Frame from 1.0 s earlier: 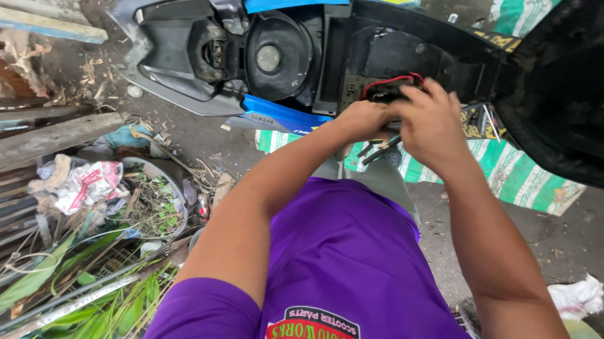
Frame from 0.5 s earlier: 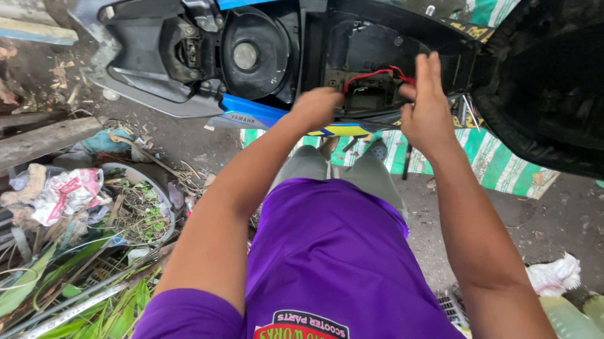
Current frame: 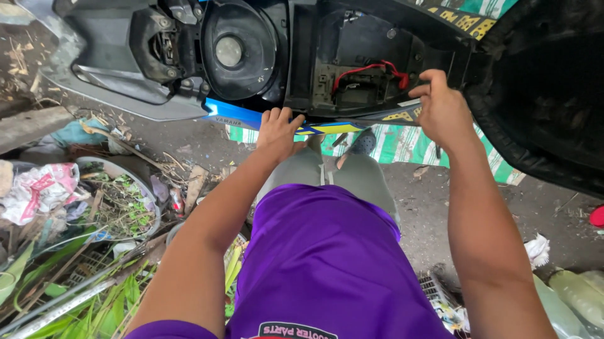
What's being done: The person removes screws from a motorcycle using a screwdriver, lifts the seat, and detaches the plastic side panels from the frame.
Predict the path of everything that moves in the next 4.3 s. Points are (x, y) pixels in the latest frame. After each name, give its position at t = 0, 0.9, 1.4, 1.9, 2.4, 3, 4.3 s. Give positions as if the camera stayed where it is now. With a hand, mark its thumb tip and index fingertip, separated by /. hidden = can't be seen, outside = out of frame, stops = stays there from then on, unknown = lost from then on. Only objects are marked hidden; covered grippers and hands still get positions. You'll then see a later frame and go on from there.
black T-handle socket wrench: (401, 122) (397, 112) (415, 73) (409, 64) (402, 67) stops
blue plastic side panel: (255, 120) (258, 122) (259, 122) (261, 120) stops
left hand: (305, 144)/(300, 119) (302, 146)/(301, 126) (306, 147)/(301, 124) (315, 153)/(308, 137) (315, 145)/(310, 135) (312, 140)/(306, 134) (313, 140)/(309, 128)
right hand: (423, 102)/(420, 82) (455, 136)/(434, 128) (479, 113)/(461, 98) (455, 62)/(477, 43) (337, 151)/(335, 132) (330, 158)/(331, 128) (314, 149)/(319, 128)

